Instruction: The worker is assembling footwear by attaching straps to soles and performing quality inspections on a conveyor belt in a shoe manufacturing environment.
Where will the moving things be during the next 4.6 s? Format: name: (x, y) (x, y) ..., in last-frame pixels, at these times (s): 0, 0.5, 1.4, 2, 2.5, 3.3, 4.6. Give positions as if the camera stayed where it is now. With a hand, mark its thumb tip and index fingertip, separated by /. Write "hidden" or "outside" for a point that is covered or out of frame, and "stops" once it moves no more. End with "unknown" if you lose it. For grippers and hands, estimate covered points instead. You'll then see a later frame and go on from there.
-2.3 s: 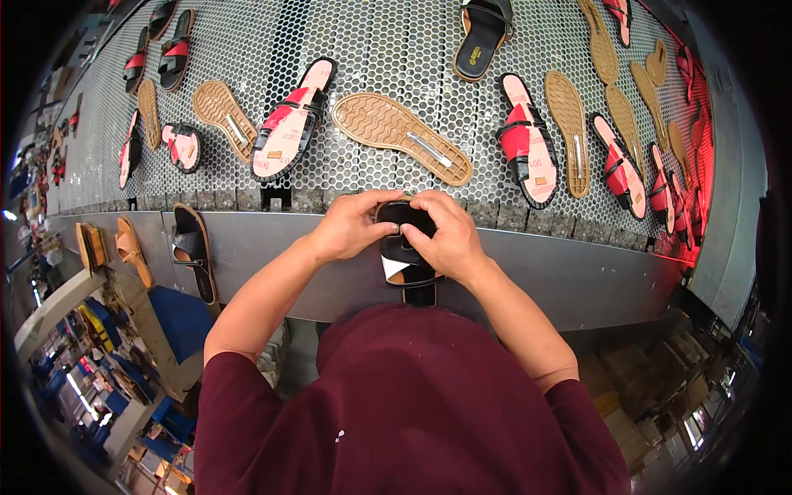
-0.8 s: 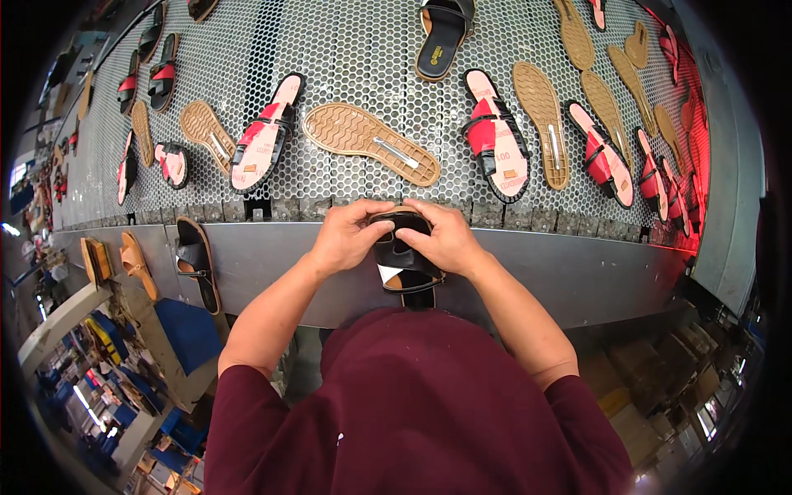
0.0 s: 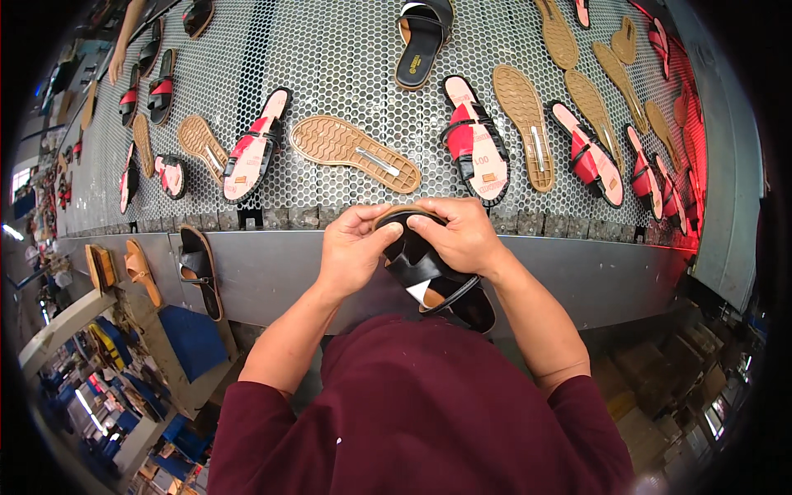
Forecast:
black and white sandal: (433, 272) (440, 272) (447, 271) (458, 274) (476, 257) (483, 260) (482, 282)
left hand: (392, 228)/(390, 207) (404, 221)/(401, 211) (419, 227)/(418, 208) (432, 231)/(431, 220) (446, 208)/(440, 182) (482, 194)/(485, 188) (488, 255)/(488, 240)
right hand: (414, 221)/(406, 209) (421, 220)/(415, 216) (446, 234)/(438, 225) (449, 233)/(440, 222) (473, 204)/(462, 199) (514, 191)/(508, 166) (502, 252)/(501, 238)

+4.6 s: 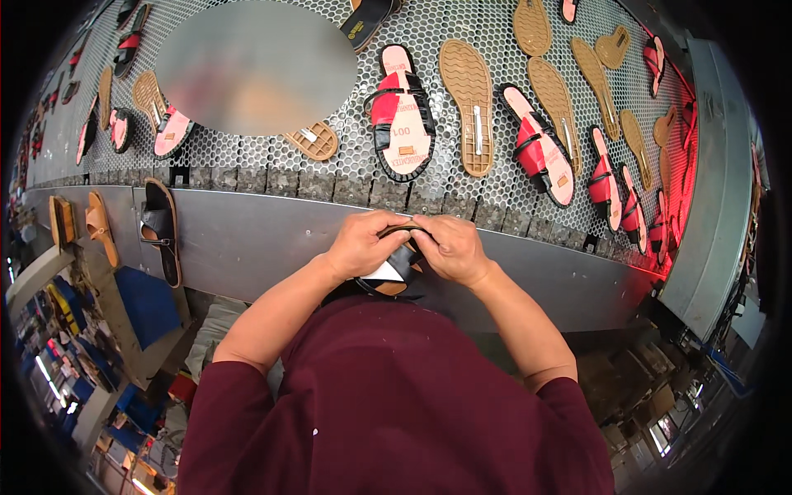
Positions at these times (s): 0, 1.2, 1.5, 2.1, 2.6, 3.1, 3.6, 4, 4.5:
black and white sandal: (391, 265) (400, 256) (411, 254) (427, 256) (418, 264) (372, 283) (288, 275) (289, 288) (383, 349)
left hand: (403, 236)/(406, 220) (409, 248)/(413, 207) (420, 258)/(426, 215) (437, 249)/(440, 220) (419, 218)/(424, 200) (382, 194)/(393, 168) (253, 187)/(256, 171) (236, 219)/(242, 198) (310, 302)/(307, 276)
right hand: (417, 235)/(416, 219) (442, 217)/(439, 206) (443, 225)/(440, 201) (453, 231)/(446, 208) (459, 200)/(446, 179) (391, 189)/(377, 174) (280, 179)/(274, 173) (253, 216)/(247, 185) (342, 289)/(325, 274)

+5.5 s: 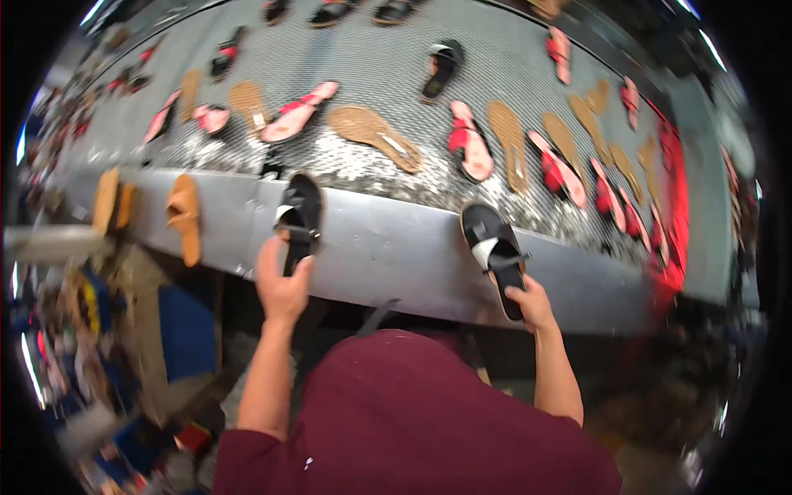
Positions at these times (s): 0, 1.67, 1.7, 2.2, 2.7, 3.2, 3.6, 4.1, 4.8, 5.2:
black and white sandal: (495, 256) (579, 283) stops
black and red sandal upper: (162, 116) (162, 116) (162, 116) (151, 120) (213, 145) (255, 186) (294, 175) (382, 181) (338, 183) (342, 183)
tan rubber sole: (189, 95) (189, 95) (189, 95) (189, 95) (189, 95) (189, 128) (144, 138) (324, 187) (328, 198) (333, 199)
left hand: (311, 260)/(281, 238) (177, 170)/(157, 156) (169, 168)/(149, 154) (141, 141)/(141, 133) (185, 94)/(194, 90) (195, 88)/(180, 96) (118, 119)/(125, 117) (292, 140)/(307, 138) (326, 152)/(335, 141) (329, 155)/(337, 145)
right hand: (505, 290)/(502, 280) (461, 215)/(475, 189) (433, 210)/(445, 181) (265, 168)/(265, 125) (220, 165)/(227, 154) (267, 216)/(276, 203) (304, 212)/(304, 202) (382, 204)/(381, 209) (348, 211)/(348, 216) (351, 209)/(352, 216)

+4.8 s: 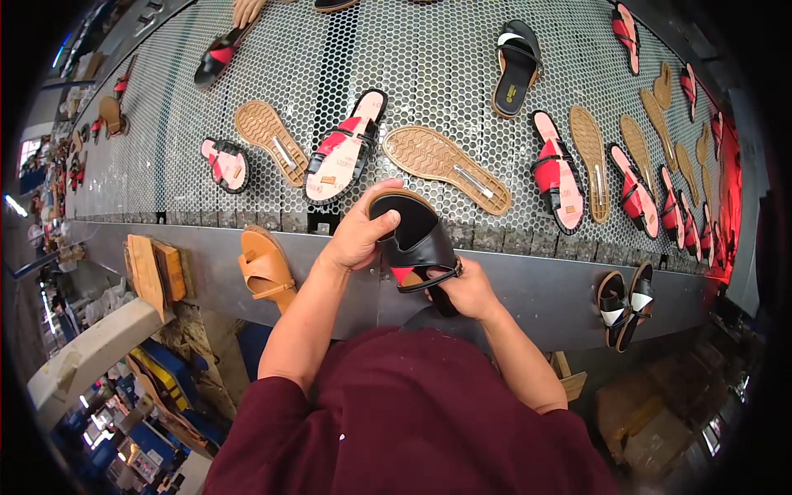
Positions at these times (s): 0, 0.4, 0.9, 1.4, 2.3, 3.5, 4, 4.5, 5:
black and red sandal upper: (417, 249) (420, 249) (415, 260) (437, 270) (463, 275) (472, 280) (466, 235) (481, 226) (561, 37)
tan rubber sole: (398, 251) (404, 251) (411, 266) (449, 259) (498, 282) (472, 290) (475, 237) (486, 227) (556, 48)
left hand: (398, 215)/(400, 183) (400, 213)/(403, 188) (399, 223)/(396, 212) (435, 279)/(437, 246) (475, 303)/(493, 260) (505, 294)/(510, 258) (488, 193)/(499, 210) (465, 186)/(473, 190) (247, 160)/(209, 167)
right hand: (427, 272)/(426, 273) (430, 269)/(430, 274) (429, 278)/(427, 274) (470, 279)/(470, 282) (495, 307)/(504, 261) (539, 279)/(536, 258) (507, 305)/(493, 280) (523, 280)/(511, 270) (565, 89)/(572, 81)

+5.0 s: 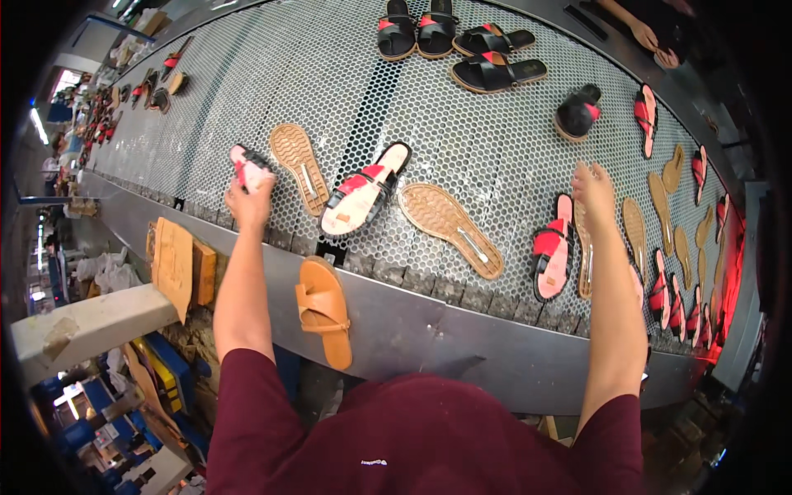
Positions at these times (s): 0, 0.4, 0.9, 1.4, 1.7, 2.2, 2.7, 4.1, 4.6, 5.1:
black and red sandal upper: (250, 170) (260, 182) (449, 287) (466, 341) (520, 332) (516, 335) (516, 336) (524, 345) (538, 352) (547, 357)
tan rubber sole: (299, 167) (299, 167) (301, 180) (260, 184) (320, 250) (489, 302) (490, 330) (525, 334) (541, 349) (559, 361)
left hand: (275, 179)/(240, 175) (238, 203)/(244, 178) (294, 136)/(266, 127) (220, 153)/(227, 152) (256, 203)/(275, 190) (505, 303)/(506, 268) (511, 303)/(510, 278) (498, 355)/(517, 324) (519, 366)/(541, 338) (539, 376)/(564, 344)
right hand: (575, 169)/(585, 161) (395, 216)/(379, 156) (476, 317)/(474, 301) (477, 370)/(474, 362) (518, 357)/(516, 352) (516, 349)/(510, 347) (509, 347)/(503, 348) (525, 350)/(520, 351) (529, 363)/(546, 335) (553, 379)/(567, 339)

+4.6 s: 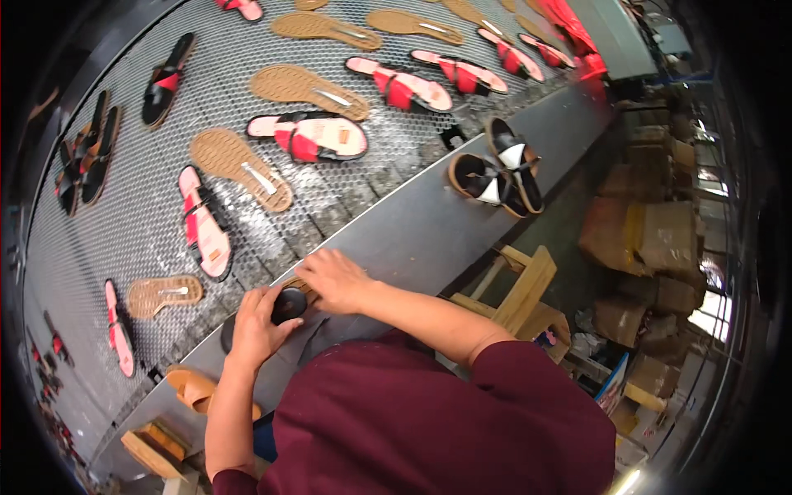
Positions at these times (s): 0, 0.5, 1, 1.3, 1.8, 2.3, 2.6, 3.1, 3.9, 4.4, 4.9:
black and red sandal upper: (280, 308) (290, 305) (297, 303) (299, 301) (313, 279) (282, 260) (287, 248) (231, 46) stops
tan rubber sole: (298, 292) (319, 288) (326, 287) (330, 279) (323, 281) (289, 256) (294, 244) (237, 65) stops
black and red sandal upper: (119, 328) (119, 328) (119, 328) (119, 328) (119, 328) (119, 328) (119, 328) (117, 317) (290, 276) (351, 264) (374, 237)
tan rubber sole: (163, 296) (163, 296) (163, 296) (163, 296) (163, 296) (163, 296) (163, 296) (163, 296) (172, 283) (187, 283) (192, 333)
left hand: (297, 325)/(281, 288) (303, 326)/(278, 285) (308, 324)/(280, 290) (312, 320)/(285, 286) (296, 293)/(290, 280) (248, 255)/(262, 248) (245, 255)/(256, 242) (146, 342)/(118, 336) (148, 290)/(128, 296) (154, 301)/(136, 308) (131, 356)/(133, 340)
right hand: (318, 305)/(301, 270) (313, 318)/(286, 273) (308, 323)/(287, 274) (298, 303)/(289, 274) (313, 252)/(303, 224) (320, 316)/(311, 309) (324, 290)/(313, 288) (258, 79)/(262, 84) (327, 277)/(320, 275) (378, 279)/(371, 273) (395, 253)/(387, 252)

